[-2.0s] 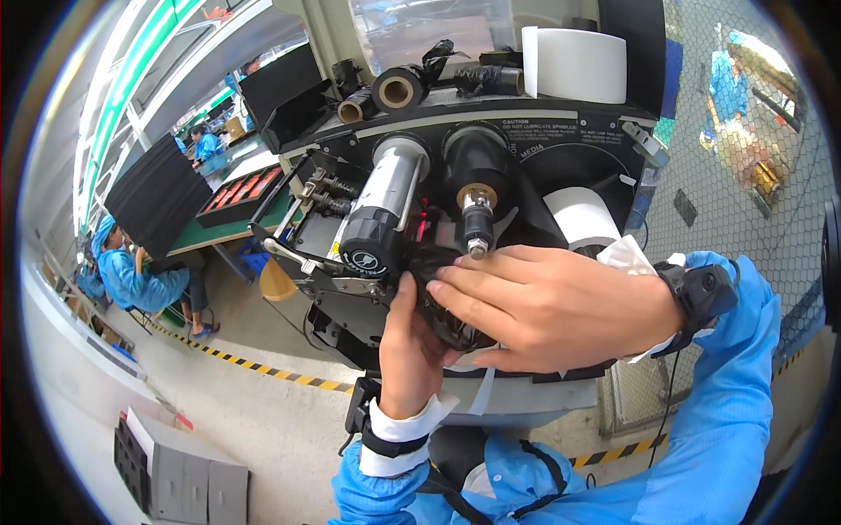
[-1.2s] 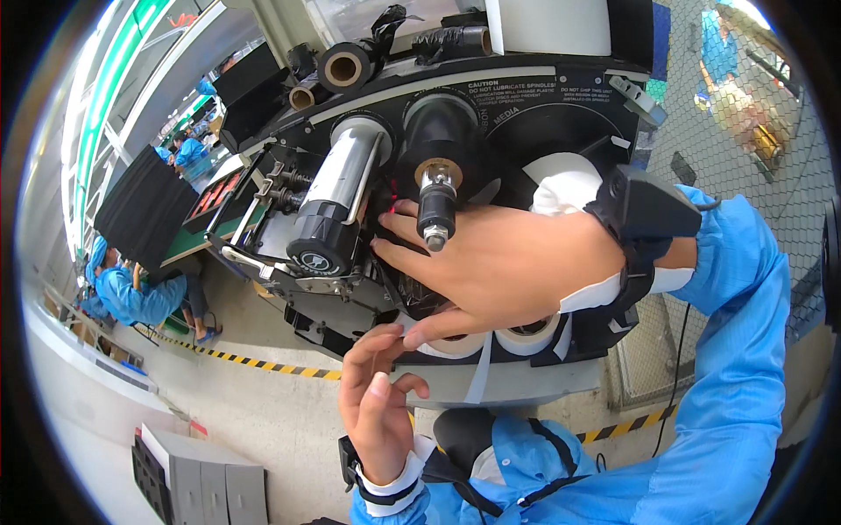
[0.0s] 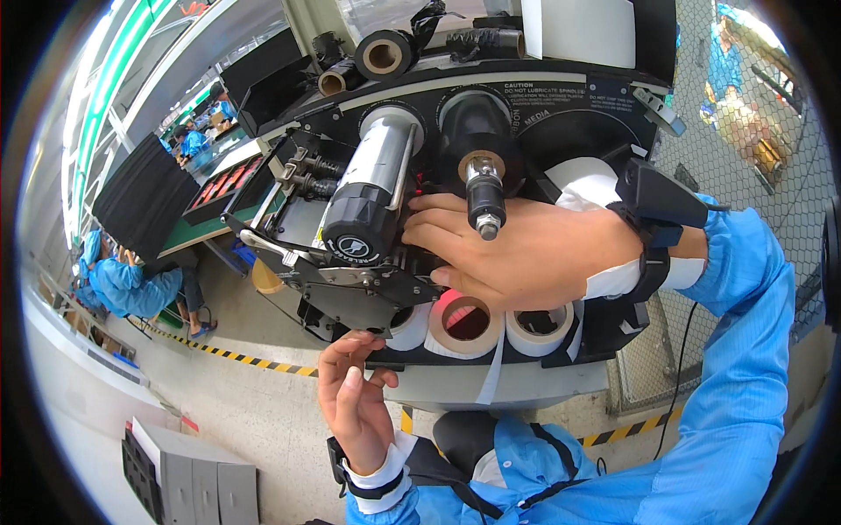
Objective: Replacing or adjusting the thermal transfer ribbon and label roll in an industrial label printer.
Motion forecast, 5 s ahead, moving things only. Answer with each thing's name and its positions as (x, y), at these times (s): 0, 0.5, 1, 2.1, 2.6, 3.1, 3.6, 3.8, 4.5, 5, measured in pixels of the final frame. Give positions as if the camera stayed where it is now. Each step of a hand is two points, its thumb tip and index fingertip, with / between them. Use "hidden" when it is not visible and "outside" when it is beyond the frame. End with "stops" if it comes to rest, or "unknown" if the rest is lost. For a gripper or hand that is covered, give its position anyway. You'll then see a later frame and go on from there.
black thermal transfer ribbon: (420, 260) (420, 266) (423, 264) (437, 262) (433, 265) (436, 266) (436, 261) (436, 260) (440, 265) hidden
left hand: (350, 372)/(353, 336) (357, 375)/(359, 338) (362, 378)/(365, 342) (380, 429)/(379, 425) (394, 425)/(392, 421) (398, 423)/(399, 421) (401, 423)/(402, 420) (401, 423)/(402, 420) (404, 421)/(407, 419) (413, 418)/(415, 416)
right hand: (453, 279)/(444, 247) (440, 284)/(424, 245) (449, 283)/(421, 241) (454, 292)/(432, 234) (452, 301)/(412, 235) (448, 300)/(417, 235) (450, 294)/(420, 228) (452, 299)/(421, 233) (448, 292)/(416, 228) (455, 303)/(419, 227)

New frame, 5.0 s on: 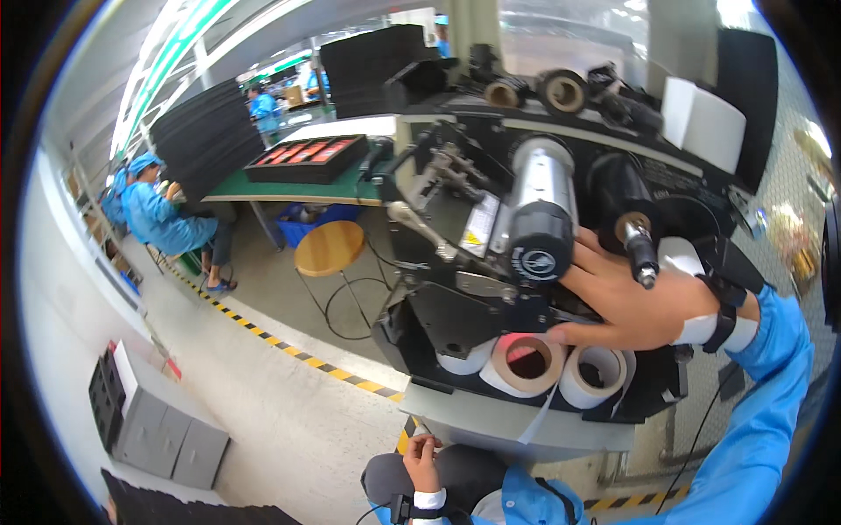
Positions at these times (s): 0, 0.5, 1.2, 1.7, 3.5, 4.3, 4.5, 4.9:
black thermal transfer ribbon: hidden hidden (553, 295) (548, 296) (536, 292) (574, 360) (576, 387) (570, 414)
left hand: (427, 438)/(429, 437) (429, 436)/(432, 435) (423, 438)/(428, 437) (424, 438)/(428, 438) (425, 440)/(429, 439) (532, 370)/(548, 320) (474, 342)/(547, 307) (461, 383)/(512, 370)
right hand: (560, 336)/(541, 257) (558, 330)/(543, 259) (556, 333)/(540, 251) (544, 334)/(527, 252) (558, 342)/(545, 266) (654, 372)/(627, 361) (646, 384)/(621, 376) (638, 387)/(616, 388)

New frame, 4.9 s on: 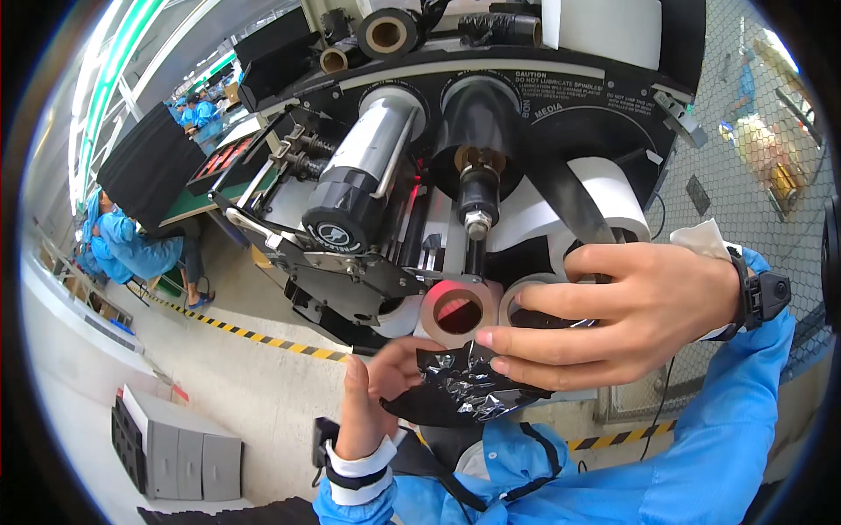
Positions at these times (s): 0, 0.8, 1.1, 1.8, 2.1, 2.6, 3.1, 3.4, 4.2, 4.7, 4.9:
black thermal transfer ribbon: (470, 383) (503, 343) (490, 331) (429, 250) (407, 243) (411, 252) (413, 250) (416, 254) (422, 257) (567, 177) (570, 180)
left hand: (340, 361)/(426, 335) (440, 317)/(462, 312) (442, 294)/(466, 276) (456, 367)/(470, 349) (480, 370)/(476, 329) (486, 369)/(483, 332) (488, 375)/(488, 339) (491, 378)/(490, 341) (496, 384)/(497, 352) stops
right hand: (551, 351)/(510, 356) (527, 380)/(491, 392) (525, 341)/(491, 334) (511, 275)/(470, 236) (479, 254)/(449, 215) (464, 293)/(435, 240) (430, 299)/(428, 234) (426, 293)/(435, 228) (433, 300)/(416, 227) (434, 299)/(419, 217) (435, 303)/(418, 217)

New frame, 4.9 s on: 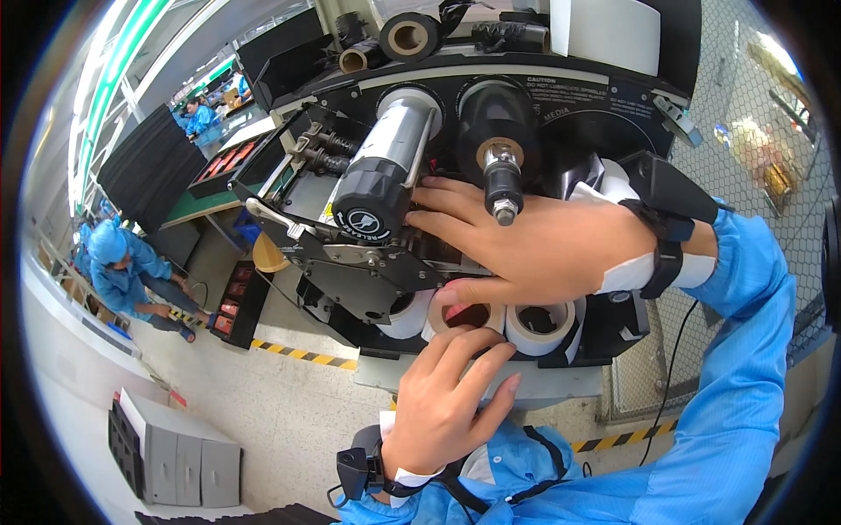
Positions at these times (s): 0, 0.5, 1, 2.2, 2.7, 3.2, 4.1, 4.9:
black thermal transfer ribbon: (578, 177) (581, 178) (581, 181) hidden hidden hidden hidden (493, 363)
left hand: (506, 376)/(508, 348) (507, 377)/(507, 351) (475, 387)/(473, 360) (246, 242)/(251, 230) (339, 225)/(346, 216) (356, 243)/(358, 223) (334, 230)/(331, 212) (515, 344)/(527, 328)
right hand: (452, 295)/(433, 213) (458, 299)/(454, 221) (457, 295)/(448, 218) (464, 296)/(448, 237) (519, 332)/(528, 274) (607, 370)/(607, 305) (661, 402)/(660, 347) (570, 384)/(511, 343)

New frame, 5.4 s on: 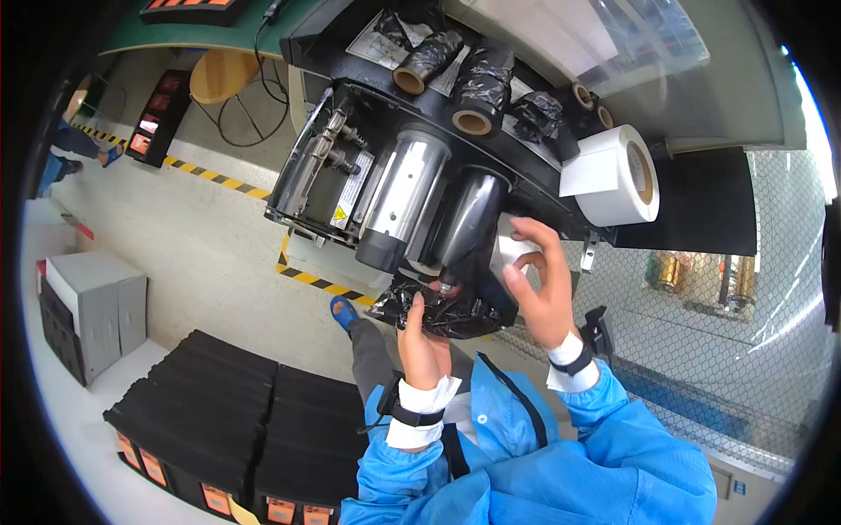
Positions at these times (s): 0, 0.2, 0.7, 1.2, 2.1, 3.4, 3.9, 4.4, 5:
black thermal transfer ribbon: (449, 310) (460, 303) (463, 275) (468, 258) (440, 259) (426, 285) (435, 312) (436, 292) (432, 286)
left hand: (415, 296)/(431, 280) (416, 295)/(435, 279) (406, 271)/(428, 254) (415, 250)/(442, 237) (417, 254)/(427, 244) (442, 277)/(431, 261) (436, 301)/(436, 276) (441, 300)/(457, 277) (405, 295)/(424, 263)
right hand: (506, 268)/(521, 224) (492, 252)/(499, 216) (517, 218)/(519, 205) (524, 251)/(523, 226) (468, 300)/(445, 286) (377, 288)/(372, 270) (425, 320)/(397, 288) (417, 243)/(397, 232) (453, 208)/(426, 202)

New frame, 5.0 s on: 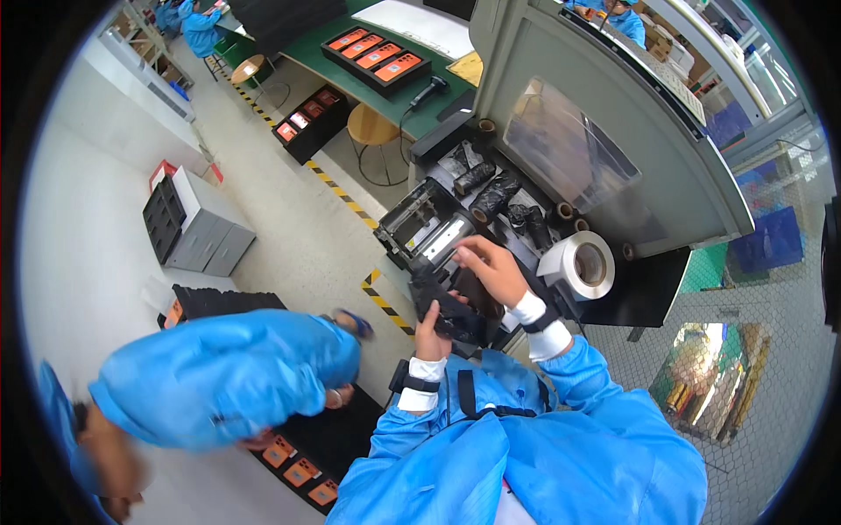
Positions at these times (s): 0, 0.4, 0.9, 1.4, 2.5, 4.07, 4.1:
black thermal transfer ribbon: (449, 304) (453, 312) (478, 295) (492, 300) (470, 287) (495, 242) (497, 242)
left hand: (431, 300)/(451, 291) (433, 303)/(445, 301) (459, 289)/(472, 288) (457, 289)/(471, 287) (440, 271)/(454, 278) (352, 263)/(352, 270) (351, 263)/(352, 269)
right hand: (462, 252)/(455, 249) (474, 321)/(472, 309) (489, 319)/(488, 311) (522, 326)/(518, 332) (449, 306)/(463, 297) (446, 275)/(456, 282) (446, 276)/(456, 282)

